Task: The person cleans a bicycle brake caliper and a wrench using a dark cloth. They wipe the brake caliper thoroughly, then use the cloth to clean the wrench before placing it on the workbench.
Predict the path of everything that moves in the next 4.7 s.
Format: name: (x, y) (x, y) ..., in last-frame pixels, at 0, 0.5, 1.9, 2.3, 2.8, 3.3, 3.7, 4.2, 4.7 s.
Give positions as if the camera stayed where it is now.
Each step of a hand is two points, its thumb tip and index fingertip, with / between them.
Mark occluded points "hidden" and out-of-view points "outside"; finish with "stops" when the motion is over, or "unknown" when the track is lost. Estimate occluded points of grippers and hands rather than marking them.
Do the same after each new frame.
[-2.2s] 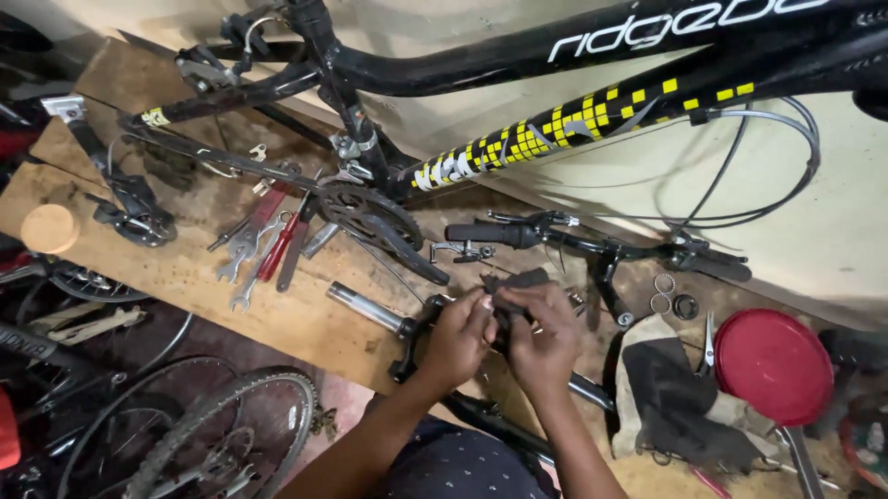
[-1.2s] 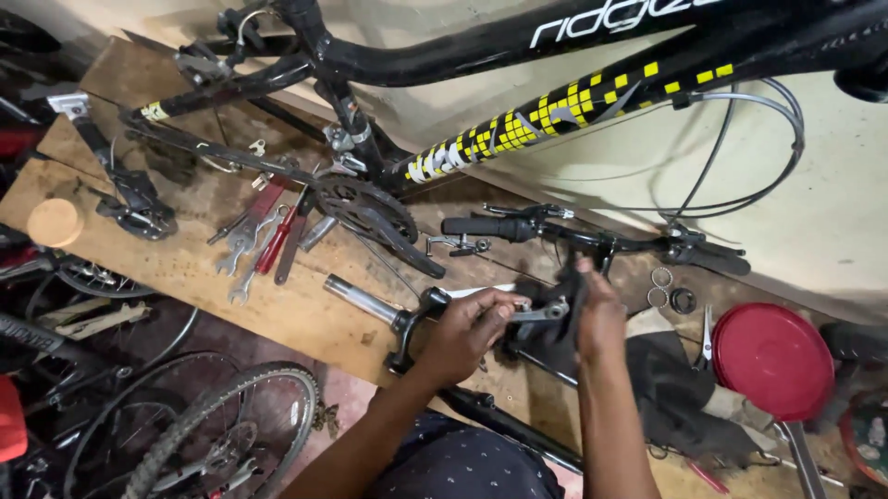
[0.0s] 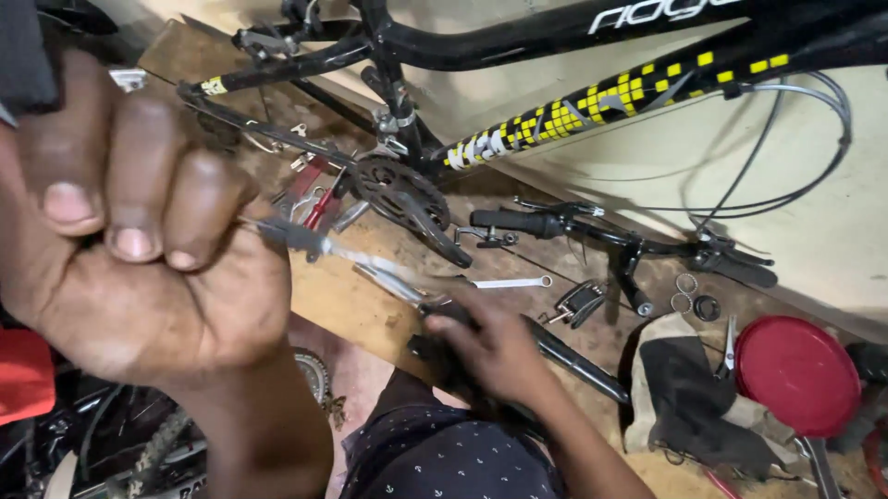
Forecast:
grey brake caliper arm with cable: (42, 76) (436, 225) (485, 253) (490, 259) (499, 257) (515, 273) (493, 253) (504, 284) (509, 293)
small dark cloth: (451, 347) (548, 282) (509, 264) (506, 273) (532, 260) (543, 277) (574, 263) (547, 269) (540, 337)
left hand: (11, 140)/(60, 206) (409, 234)/(437, 222) (487, 255)/(497, 227) (489, 262)/(497, 231) (493, 264)/(504, 243) (492, 278)/(513, 261) (469, 254)/(491, 242) (513, 307)/(523, 295) (526, 323)/(522, 308)
right hand: (432, 325)/(426, 283) (575, 288)/(586, 262) (503, 259)/(498, 249) (505, 262)/(500, 249) (532, 245)/(534, 237) (566, 230)/(568, 222) (621, 258)/(627, 241) (563, 219)/(557, 219) (534, 267)/(527, 284)

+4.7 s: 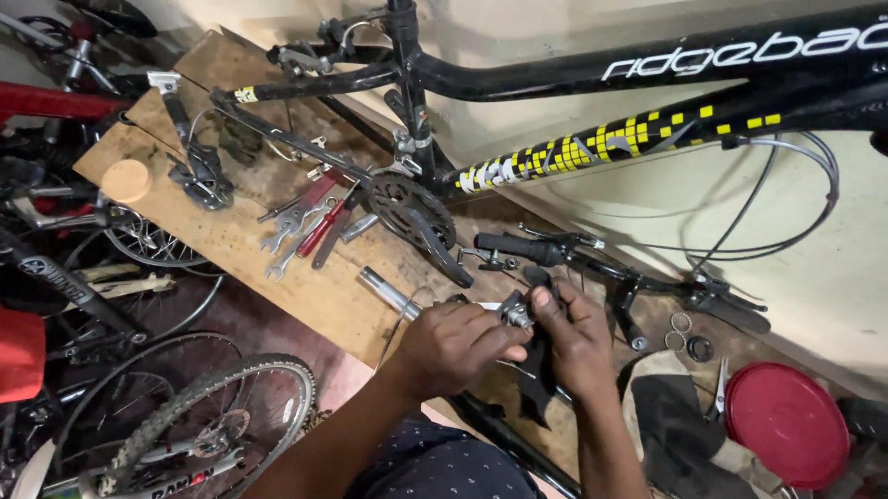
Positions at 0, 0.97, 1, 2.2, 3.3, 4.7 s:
grey brake caliper arm with cable: (513, 313) (486, 301) (487, 302) (512, 310) (539, 329) (541, 369)
small dark cloth: (538, 360) (554, 353) (551, 354) (541, 343) (591, 393) (550, 422)
left hand: (528, 344)/(525, 329) (501, 327)/(501, 276) (500, 326)/(501, 274) (495, 292)/(531, 273) (544, 349)/(549, 289) (566, 310)/(590, 327)
right hand: (537, 292)/(529, 308) (570, 310)/(575, 291) (563, 313)/(575, 298) (528, 327)/(521, 304) (600, 341)/(587, 335) (542, 341)/(548, 313)

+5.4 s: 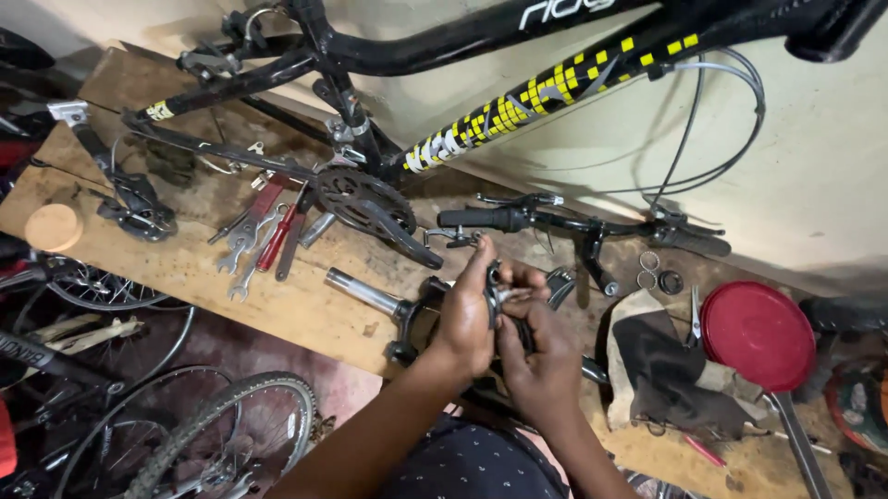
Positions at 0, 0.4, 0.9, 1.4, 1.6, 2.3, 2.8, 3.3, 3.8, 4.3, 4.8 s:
grey brake caliper arm with cable: (494, 294) (479, 284) (502, 294) (593, 359) (581, 372) (748, 287) (866, 394) (841, 397) outside stops
small dark cloth: (519, 340) (531, 327) (582, 336) (570, 368) (565, 352) (588, 434) (806, 424) (791, 442) (706, 383) (711, 353) (698, 357)
left hand: (481, 239)/(502, 277) (476, 248)/(545, 261) (546, 301)/(534, 298) (554, 348)/(547, 323) (550, 350)/(536, 323) (609, 205)/(640, 210) (695, 314)/(693, 308) (691, 352)/(657, 295) (759, 390)/(696, 346) (660, 314)/(649, 305) (661, 312)/(658, 311)
right hand: (505, 320)/(502, 314) (518, 302)/(519, 303) (599, 290)/(596, 286) (561, 286)/(552, 297) (551, 310)/(546, 298) (554, 456)/(545, 429) (805, 441)/(816, 410) (792, 434)/(819, 423) (741, 319)/(722, 299) (749, 405)/(723, 339) (800, 409)/(754, 331)

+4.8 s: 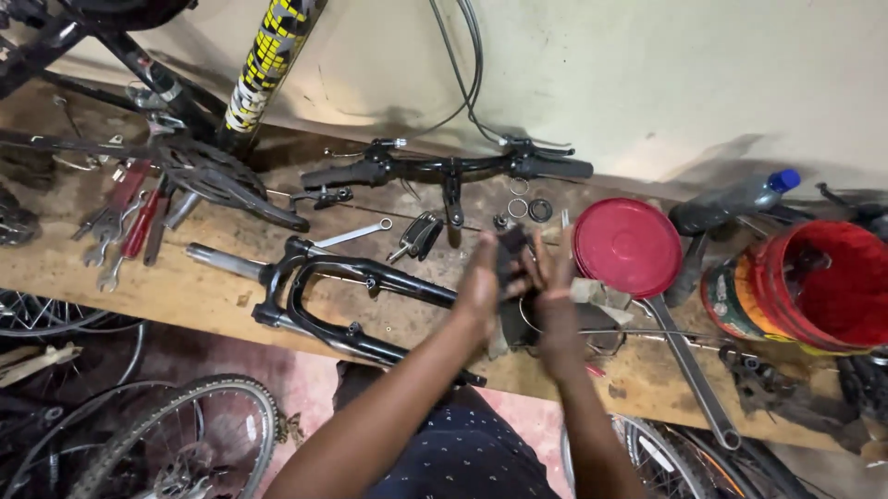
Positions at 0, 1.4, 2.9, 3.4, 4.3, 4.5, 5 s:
grey brake caliper arm with cable: (504, 226) (504, 226) (504, 226) (500, 254) (414, 257) (324, 268) (175, 252)
small dark cloth: (511, 263) (538, 310) (751, 365) stops
black and beige cloth: (576, 308) (576, 308) (576, 308) (576, 308) (576, 308) (518, 281) (568, 270)
left hand: (488, 231)/(504, 235) (516, 312)/(495, 288) (510, 293)/(478, 272) (497, 288)/(486, 284) (509, 248)/(514, 237) (473, 235)/(492, 226) (363, 211)/(425, 211)
right hand: (574, 286)/(564, 231) (577, 333)/(565, 315) (659, 324)/(668, 317) (519, 271)/(524, 253) (494, 291)/(503, 269) (533, 268)/(550, 244) (569, 256)/(581, 206)

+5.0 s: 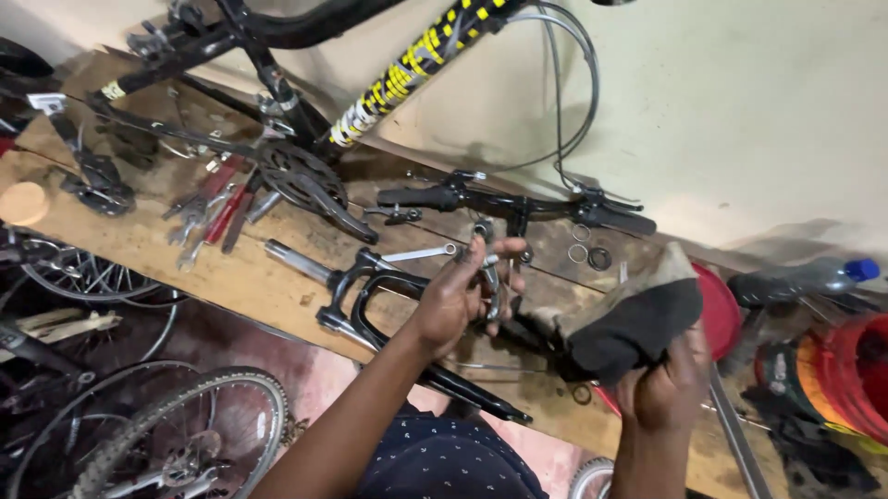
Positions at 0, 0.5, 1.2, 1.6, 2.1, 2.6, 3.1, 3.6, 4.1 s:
grey brake caliper arm with cable: (488, 274) (480, 235) (450, 235) (452, 252) (426, 243) (384, 222) (391, 239) (425, 265) (408, 257)
black and beige cloth: (627, 322) (496, 289) (485, 254) (480, 279) (451, 244) (421, 256) (517, 271) (464, 283) (467, 292)
left hand: (474, 240)/(522, 247) (478, 242)/(504, 217) (455, 233)/(474, 214) (456, 248)/(476, 243) (415, 219)/(441, 216) (356, 187)/(410, 196) (385, 193)/(424, 233) (422, 219)/(473, 273) (402, 184)/(455, 258)
right hand: (666, 312)/(678, 266) (494, 251)/(491, 264) (491, 243)/(485, 243) (493, 229)/(478, 258) (440, 258)/(429, 242) (404, 272)/(401, 274) (538, 254)/(540, 219) (457, 219)/(450, 248) (456, 249)/(449, 248)

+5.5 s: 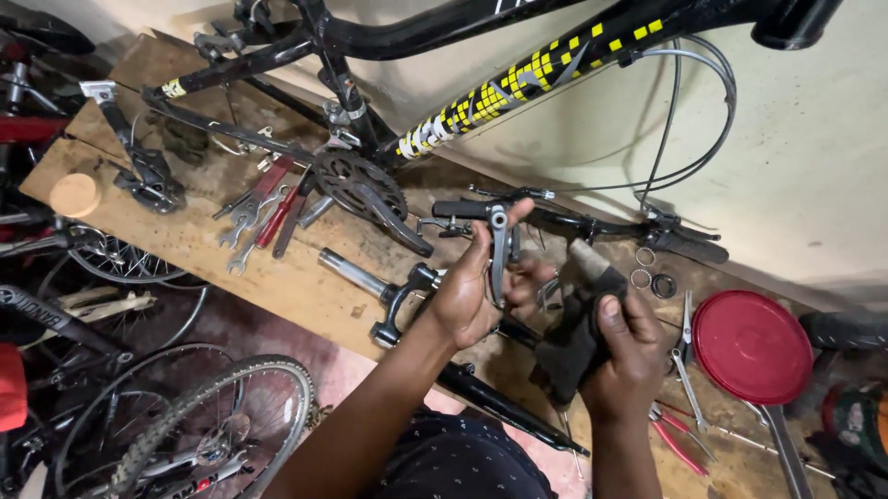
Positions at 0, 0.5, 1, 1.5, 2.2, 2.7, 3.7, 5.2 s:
grey brake caliper arm with cable: (498, 252) (483, 248) (471, 251) (464, 256) (488, 270) (504, 274) (519, 281) (632, 328)
black and beige cloth: (580, 322) (506, 287) (531, 327) (585, 329) (499, 283) (562, 306) (526, 304) (810, 409)
left hand: (473, 223)/(527, 202) (457, 225)/(504, 226) (447, 221)/(493, 218) (457, 224)/(498, 267) (472, 234)/(493, 274) (484, 245)/(504, 237) (509, 276)/(520, 288) (646, 327)/(644, 314)
right hand: (608, 301)/(601, 276) (494, 312)/(484, 289) (521, 315)/(508, 300) (610, 300)/(626, 290) (487, 284)/(489, 279) (606, 289)/(599, 278) (537, 313)/(535, 290) (774, 399)/(810, 420)

